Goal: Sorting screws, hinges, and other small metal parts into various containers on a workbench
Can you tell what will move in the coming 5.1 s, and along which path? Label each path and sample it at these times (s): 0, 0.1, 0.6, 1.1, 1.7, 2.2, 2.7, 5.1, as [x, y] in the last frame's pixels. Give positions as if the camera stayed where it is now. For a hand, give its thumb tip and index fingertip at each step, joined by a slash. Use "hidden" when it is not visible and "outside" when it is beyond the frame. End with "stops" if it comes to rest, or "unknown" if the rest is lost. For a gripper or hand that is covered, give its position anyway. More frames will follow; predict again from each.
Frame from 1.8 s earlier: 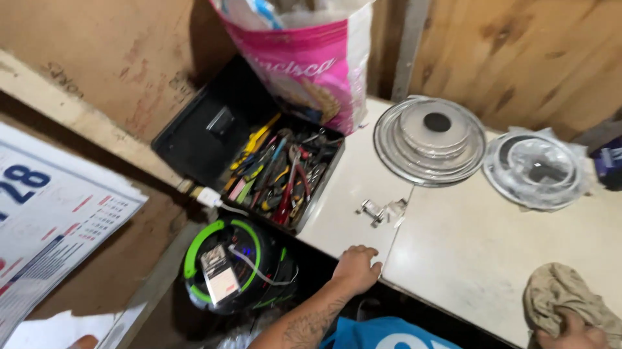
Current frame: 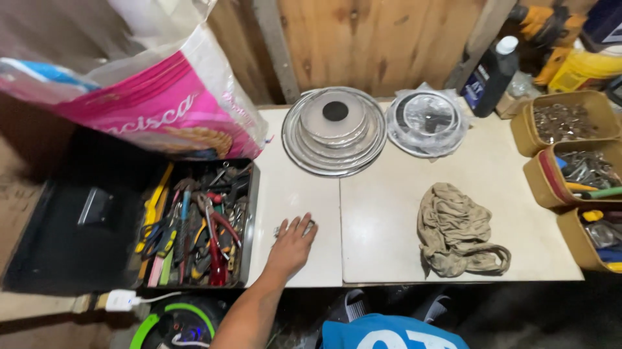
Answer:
beige rag: [455, 231] [455, 231] [429, 221] [454, 209] [460, 251] [448, 198] [486, 269] [374, 220]
metal hinges: [294, 229] [293, 231] [292, 242] stops
left hand: [310, 242]/[316, 228] [312, 242]/[315, 228] [424, 226]/[407, 200] [477, 221]/[468, 208] [501, 272]/[511, 268] [460, 211]/[461, 204] [506, 226]/[535, 241] [348, 191]/[341, 193]
right hand: [513, 335]/[520, 322] [504, 322]/[512, 311] [452, 230]/[442, 223] [496, 203]/[475, 190] [528, 220]/[494, 206] [445, 254]/[454, 243] [619, 228]/[575, 197] outside

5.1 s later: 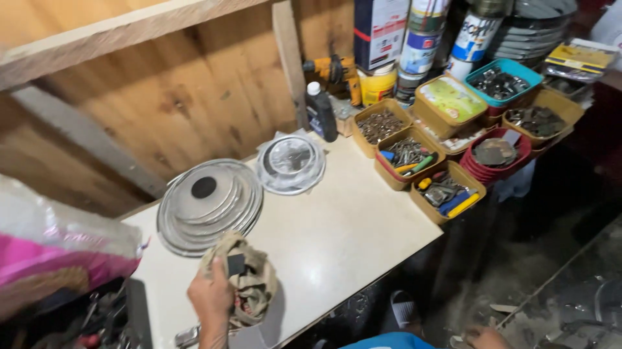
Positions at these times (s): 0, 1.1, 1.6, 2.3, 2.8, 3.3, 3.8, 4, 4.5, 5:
beige rag: [243, 276] [272, 247] stops
tan tub of long screws and bits: [409, 155] [409, 155] [409, 160] [360, 202] [361, 202] [340, 212] [359, 288] [376, 267] [384, 235] [384, 235]
red tub of rivets: hidden hidden hidden hidden [399, 208] [395, 179] [395, 179] [395, 179] [395, 179] [375, 173]
left hand: [216, 260]/[217, 263] [404, 201]/[396, 175] [386, 199]/[390, 182] [340, 222]/[329, 224] [341, 219]/[336, 226] [317, 245]/[310, 252] [337, 328]/[336, 336] [355, 298]/[354, 305] [356, 250]/[349, 252] [344, 214]/[336, 219]
right hand: [461, 329]/[465, 327] [502, 288]/[501, 287] [506, 297]/[506, 300] [456, 229]/[471, 243] [389, 205]/[389, 202] [379, 205]/[375, 205] [395, 270]/[398, 274] [413, 258]/[412, 260] [420, 216]/[412, 212] [383, 191]/[384, 188]

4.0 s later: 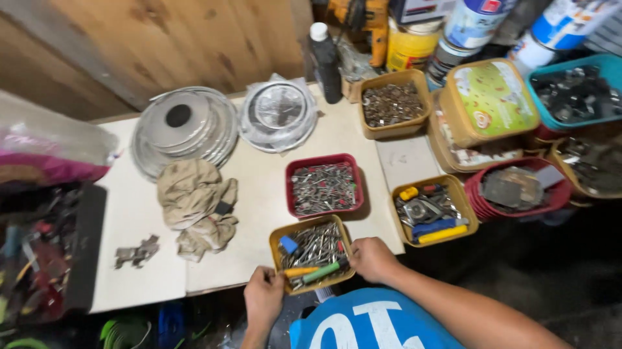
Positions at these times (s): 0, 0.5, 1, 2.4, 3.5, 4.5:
tan tub of long screws and bits: [312, 254] [334, 225] stops
red tub of rivets: [324, 186] [324, 186] [327, 163] stops
green-handled tool: [321, 272] [321, 272] [321, 272] [321, 272] [321, 272] [331, 205]
left hand: [279, 274]/[274, 280] [299, 230]/[294, 229] [302, 189]/[294, 190] [293, 180]/[290, 179] [304, 245]/[293, 232] [318, 235]/[323, 232]
right hand: [352, 260]/[351, 260] [379, 222]/[375, 213] [354, 178]/[361, 174] [352, 172]/[353, 169] [407, 246]/[411, 219] [405, 246]/[409, 225]

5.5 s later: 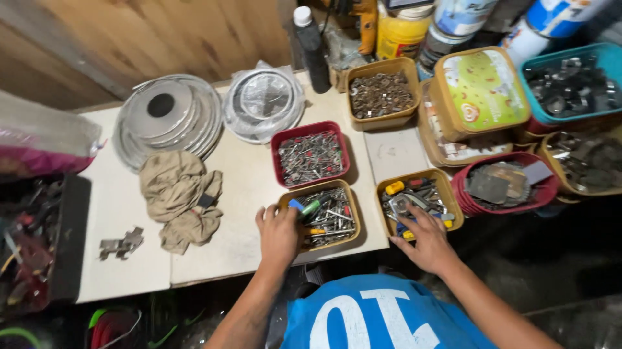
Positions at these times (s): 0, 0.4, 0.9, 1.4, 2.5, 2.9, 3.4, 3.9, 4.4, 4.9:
green-handled tool: [310, 208] [383, 233] [414, 216] stops
left hand: [297, 224]/[297, 216] [362, 249]/[368, 237] [301, 228]/[295, 220] [284, 231]/[279, 224] [338, 240]/[334, 226] [338, 241]/[331, 226] [334, 239]/[325, 240] [301, 215]/[306, 207] [283, 207]/[278, 196] [298, 211]/[303, 201]
right hand: [394, 240]/[399, 220] [394, 238]/[383, 225] [425, 225]/[423, 207] [392, 231]/[398, 206] [404, 249]/[408, 222] [387, 229]/[385, 206] [395, 232]/[393, 212] stops

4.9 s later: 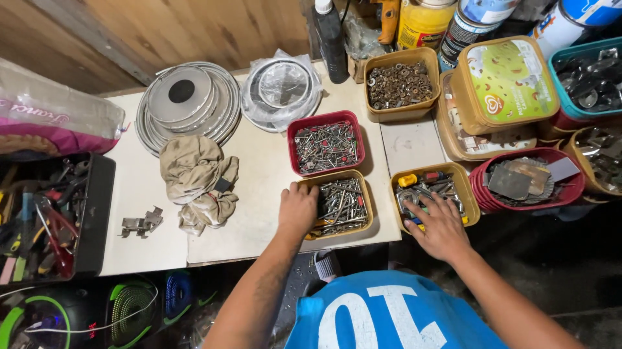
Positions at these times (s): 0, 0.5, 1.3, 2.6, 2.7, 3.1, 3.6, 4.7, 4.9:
orange utility knife: [322, 221] [322, 221] hidden hidden hidden [335, 215] [333, 201] [331, 205] [330, 205]
left hand: [311, 199]/[316, 190] [312, 200]/[309, 190] [328, 225]/[324, 210] [339, 205]/[338, 200] [334, 203]/[331, 199] [379, 209]/[376, 207] [334, 214]/[329, 210] [322, 219]/[317, 215] [322, 219]/[316, 215]
right hand: [407, 224]/[405, 204] [406, 223]/[405, 203] [406, 222]/[404, 202] [406, 221]/[404, 202] [405, 219]/[407, 201] [379, 207]/[377, 208] [569, 178]/[568, 176] [570, 177]/[575, 176] [574, 175]/[578, 173]

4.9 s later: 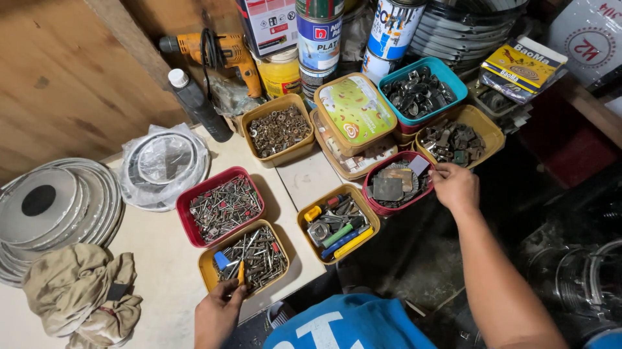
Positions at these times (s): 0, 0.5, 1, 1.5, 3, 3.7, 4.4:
orange utility knife: [241, 273] [240, 274] [240, 274] [240, 274] [241, 272] [242, 273] [255, 275]
bunch of flat metal plates: [394, 183] [390, 180] [394, 177] [401, 170] [399, 173] [392, 179] [398, 183]
left hand: [243, 287]/[238, 283] [242, 288]/[238, 284] [242, 290]/[238, 286] [242, 290]/[238, 286] [243, 289]/[239, 286] [243, 288]/[240, 284] [254, 284]/[255, 275]
right hand: [431, 172]/[434, 169] [381, 191]/[384, 176] [383, 190]/[392, 170] [393, 180]/[397, 163] [368, 192]/[372, 190] [389, 182]/[390, 175] [330, 254]/[324, 234]

